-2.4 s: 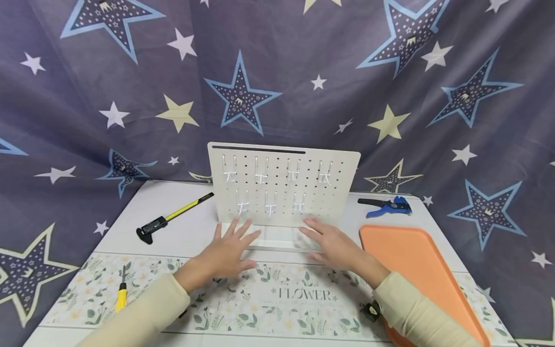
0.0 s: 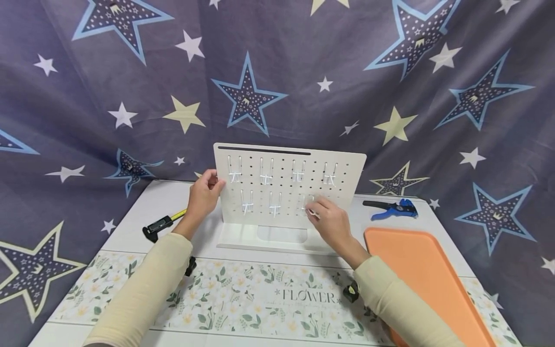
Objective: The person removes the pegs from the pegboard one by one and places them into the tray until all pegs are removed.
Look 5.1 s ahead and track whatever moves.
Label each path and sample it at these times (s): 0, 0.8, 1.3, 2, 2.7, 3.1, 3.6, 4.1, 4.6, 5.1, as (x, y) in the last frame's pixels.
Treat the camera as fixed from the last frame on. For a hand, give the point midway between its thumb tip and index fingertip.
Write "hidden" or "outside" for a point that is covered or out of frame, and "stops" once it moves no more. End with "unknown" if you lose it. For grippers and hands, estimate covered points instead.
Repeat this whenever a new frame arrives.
white wire peg hook: (309, 207) (351, 218) (377, 230) (378, 238) stops
right hand: (301, 208) (345, 217) (369, 228) (370, 237) (372, 234) (376, 226) (360, 220) (332, 217) (301, 214) (278, 210)

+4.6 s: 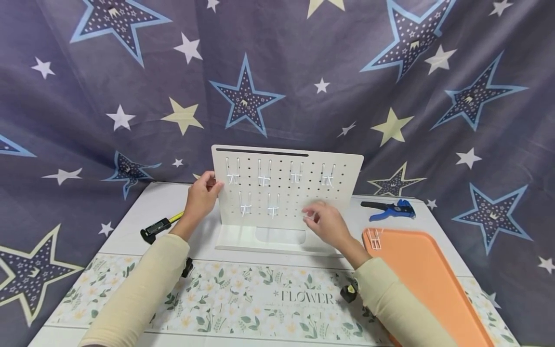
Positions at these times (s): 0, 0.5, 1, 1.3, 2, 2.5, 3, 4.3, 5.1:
white wire peg hook: (273, 206) (273, 206) (274, 207) (274, 206) (274, 207) (288, 209) (311, 212) (383, 216) (394, 239)
right hand: (299, 215) (276, 211) (268, 209) (268, 209) (269, 210) (282, 214) (306, 218) (377, 216) (386, 236)

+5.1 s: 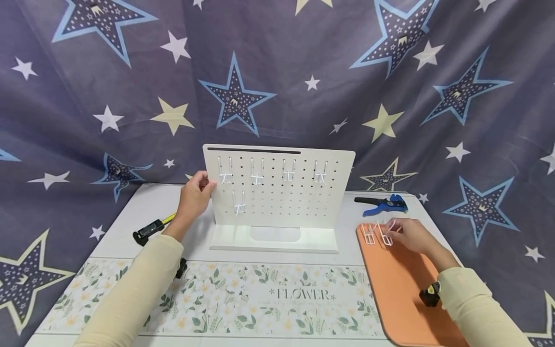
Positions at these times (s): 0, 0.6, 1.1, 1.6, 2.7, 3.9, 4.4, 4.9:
right hand: (379, 232) (380, 238) (381, 238) (387, 216) (324, 211) (246, 211) (235, 207) (233, 207)

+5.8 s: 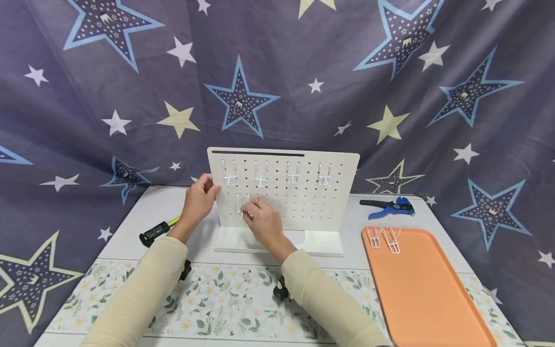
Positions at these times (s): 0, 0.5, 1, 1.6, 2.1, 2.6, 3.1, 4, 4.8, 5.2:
white wire peg hook: (243, 207) (263, 216) (288, 219) (323, 223) (350, 224) (387, 214) (407, 221) (408, 241) stops
right hand: (238, 209) (258, 220) (284, 223) (319, 227) (346, 225) (381, 216) (401, 223) (402, 243) (409, 225) (394, 206)

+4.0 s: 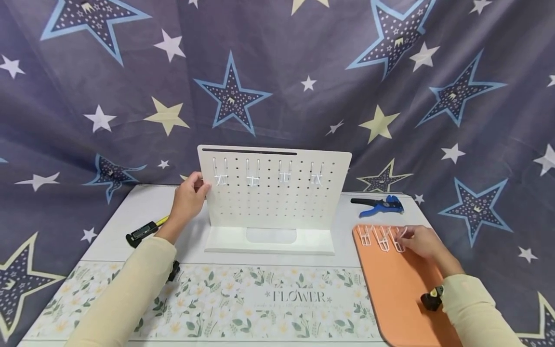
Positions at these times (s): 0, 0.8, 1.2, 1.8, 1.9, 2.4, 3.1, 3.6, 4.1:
right hand: (391, 240) (398, 223) (384, 204) (340, 184) (333, 182) (315, 177) stops

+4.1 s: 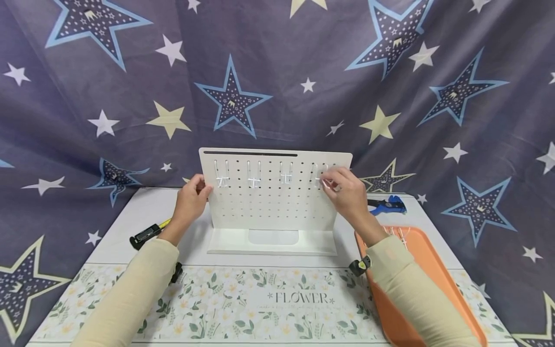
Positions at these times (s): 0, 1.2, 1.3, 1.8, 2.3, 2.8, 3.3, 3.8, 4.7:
white wire peg hook: (323, 178) (387, 204) (392, 206) (416, 215) (421, 231) (416, 239) stops
right hand: (317, 179) (381, 206) (387, 208) (409, 215) (414, 232) (409, 240) (409, 241) (418, 232) (367, 196)

